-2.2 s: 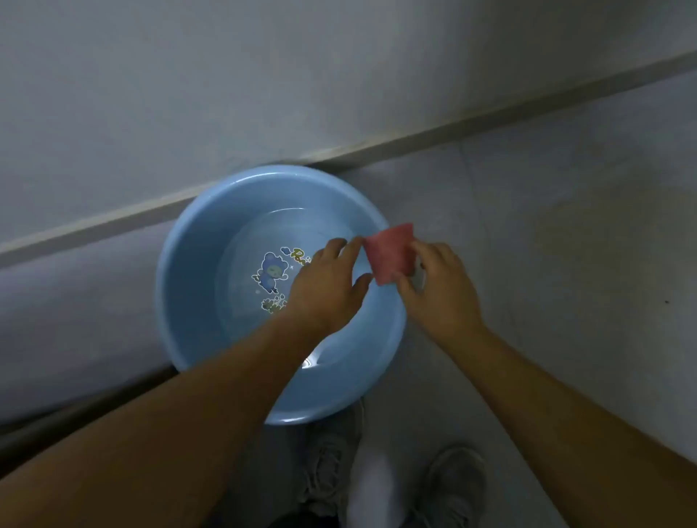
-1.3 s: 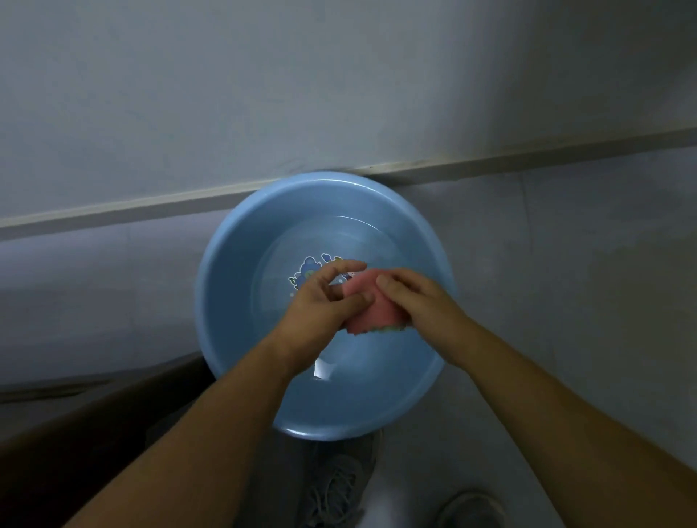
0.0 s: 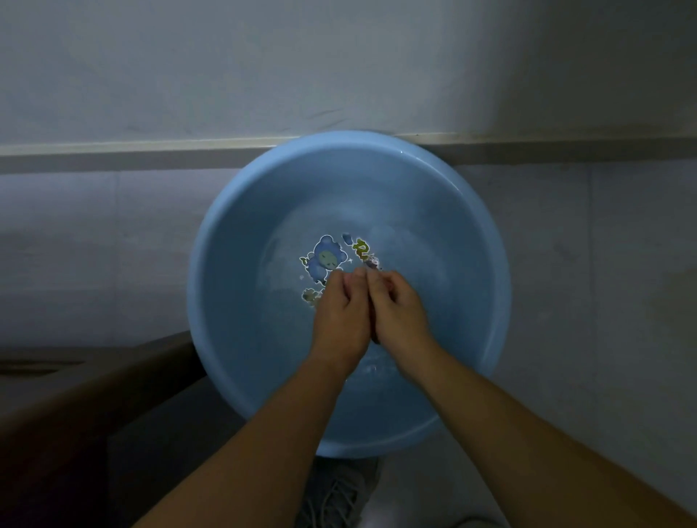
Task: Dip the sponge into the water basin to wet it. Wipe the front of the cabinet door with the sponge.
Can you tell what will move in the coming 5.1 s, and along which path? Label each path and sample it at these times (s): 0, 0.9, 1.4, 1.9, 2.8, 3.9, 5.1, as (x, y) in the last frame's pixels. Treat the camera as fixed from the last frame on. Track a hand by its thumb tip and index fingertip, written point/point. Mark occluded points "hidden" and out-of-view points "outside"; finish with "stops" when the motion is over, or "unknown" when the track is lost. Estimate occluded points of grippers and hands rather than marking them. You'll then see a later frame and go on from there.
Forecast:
left hand: (358, 267)/(365, 292) (368, 278)/(385, 297) (363, 284)/(381, 311) (433, 314)/(454, 354) unknown
right hand: (369, 272)/(360, 282) (374, 280)/(361, 291) (384, 292)/(372, 318) (482, 345)/(450, 353) unknown

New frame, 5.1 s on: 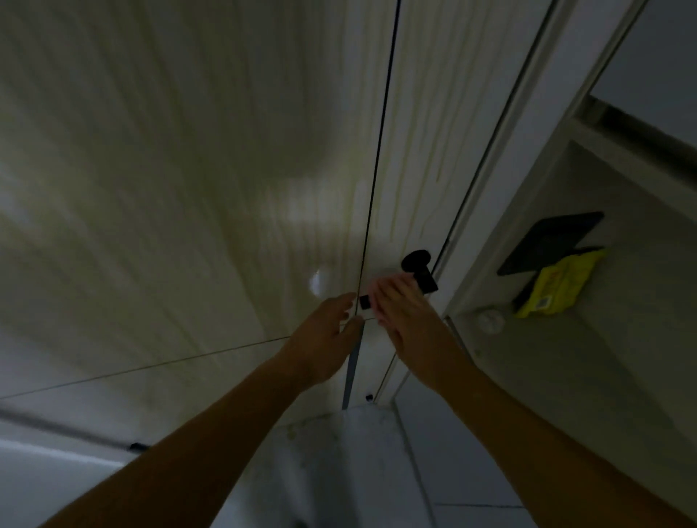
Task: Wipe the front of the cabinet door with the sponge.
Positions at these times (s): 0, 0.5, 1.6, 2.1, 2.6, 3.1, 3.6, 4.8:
pink sponge: (387, 292) (419, 271) (375, 315) (398, 316) (414, 235) hidden hidden hidden
left hand: (357, 316)/(353, 291) (367, 298)/(368, 295) (366, 295)/(366, 310) (367, 294)/(361, 310) (317, 246)/(307, 242) unknown
right hand: (384, 315)/(378, 291) (416, 284)/(424, 259) (383, 310)/(371, 295) (403, 310)/(391, 298) (428, 220)/(405, 236) unknown

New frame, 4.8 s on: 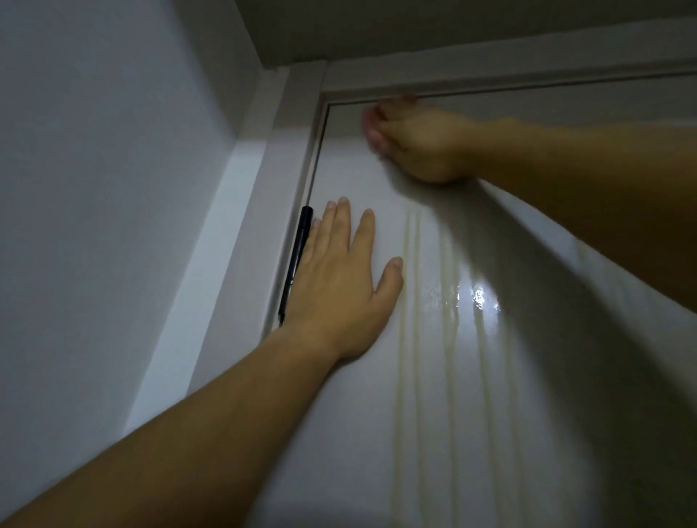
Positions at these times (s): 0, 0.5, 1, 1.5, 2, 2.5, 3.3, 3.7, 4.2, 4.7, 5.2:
pink sponge: (377, 126) (404, 126) (445, 135) (497, 111) (501, 155) (586, 112) (693, 106) outside outside outside outside
left hand: (395, 256)/(367, 203) (392, 257)/(365, 202) (395, 259)/(367, 203) (406, 253)/(384, 206) (514, 248)/(487, 193) (524, 253)/(486, 200) (638, 250)/(606, 195) (667, 246)/(625, 190) outside/(677, 193) outside outside
right hand: (374, 141)/(373, 115) (383, 163)/(387, 113) (430, 177)/(431, 123) (460, 143)/(477, 92) (490, 196)/(478, 139) (560, 146)/(562, 98) (651, 136)/(660, 88) (689, 132)/(696, 86) outside outside outside

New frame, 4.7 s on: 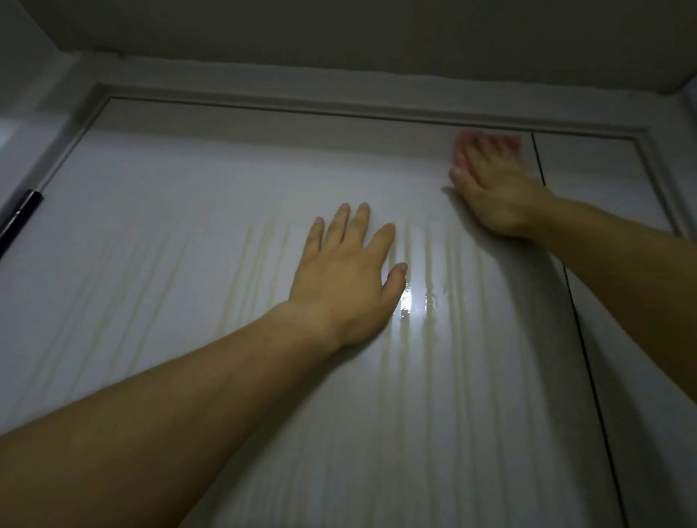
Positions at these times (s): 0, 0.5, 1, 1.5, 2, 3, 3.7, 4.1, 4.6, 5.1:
pink sponge: (482, 152) (514, 158) (546, 169) (623, 179) (628, 267) (562, 230) (475, 227) (434, 227) (343, 258) (319, 215)
left hand: (401, 259)/(390, 217) (462, 268)/(448, 217) (521, 278)/(504, 226) (536, 282)/(503, 233) (532, 299)/(503, 246) (500, 309)/(480, 252) (415, 311)/(410, 252) (362, 300)/(355, 243) (292, 304)/(293, 245) (219, 304)/(222, 247)
right hand: (449, 172)/(468, 134) (479, 179)/(497, 142) (519, 190)/(532, 149) (583, 185)/(611, 153) (581, 296)/(609, 239) (524, 257)/(542, 207) (442, 259)/(457, 204) (403, 263)/(418, 204) (328, 309)/(327, 239) (283, 248)/(308, 191)

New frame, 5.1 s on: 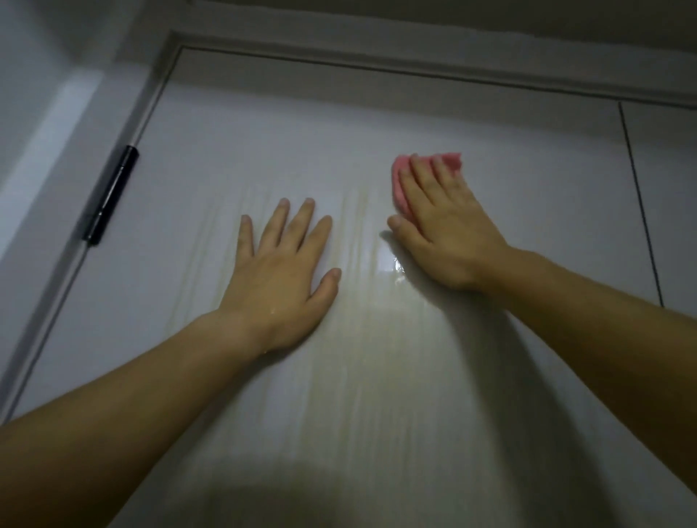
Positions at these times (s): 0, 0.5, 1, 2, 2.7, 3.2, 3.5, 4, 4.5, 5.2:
pink sponge: (424, 182) (314, 215) (262, 182) (108, 238) (117, 286) (235, 243) (256, 276) (335, 281) (393, 337) (515, 347)
left hand: (336, 264)/(324, 211) (262, 264)/(256, 213) (184, 270)/(186, 216) (100, 356)/(79, 288) (92, 385)/(76, 313) (109, 378)/(99, 310) (151, 375)/(146, 306) (229, 369)/(230, 304) (327, 370)/(325, 306) (448, 399)/(436, 329)
right hand: (391, 214)/(407, 158) (299, 262)/(297, 195) (243, 221)/(246, 162) (98, 287)/(94, 227) (107, 341)/(109, 275) (204, 288)/(228, 229) (239, 325)/(247, 259) (309, 339)/(321, 267) (383, 404)/(378, 325) (491, 407)/(494, 328)

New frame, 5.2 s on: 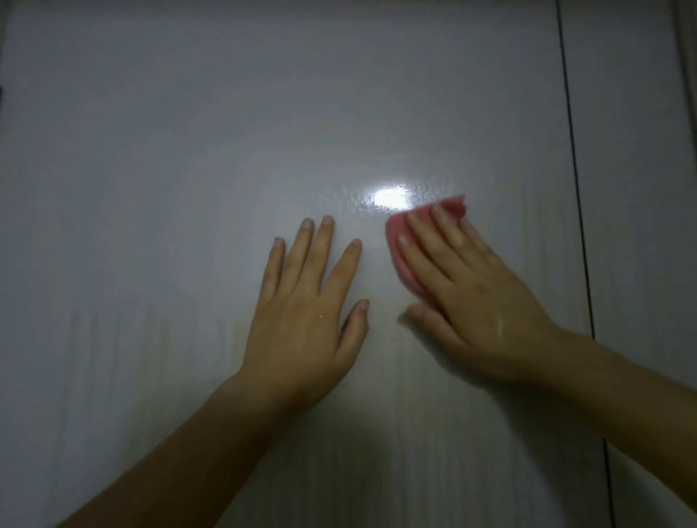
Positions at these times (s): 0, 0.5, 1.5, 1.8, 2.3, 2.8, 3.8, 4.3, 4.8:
pink sponge: (426, 241) (513, 219) (663, 238) (678, 219) outside (667, 450) (559, 309) (445, 370) (357, 394)
left hand: (364, 297)/(353, 236) (412, 295)/(393, 236) (545, 340)/(529, 279) (562, 354)/(539, 289) (568, 423)/(551, 353) (554, 440)/(536, 366) (436, 435)/(417, 359) (372, 436)/(354, 362) (288, 430)/(275, 359)
right hand: (405, 299)/(407, 226) (495, 264)/(496, 200) (610, 269)/(651, 211) (628, 241)/(672, 190) (644, 358)/(688, 303) (606, 481)/(646, 414) (509, 353)/(540, 285) (415, 435)/(421, 350) (348, 462)/(336, 384)

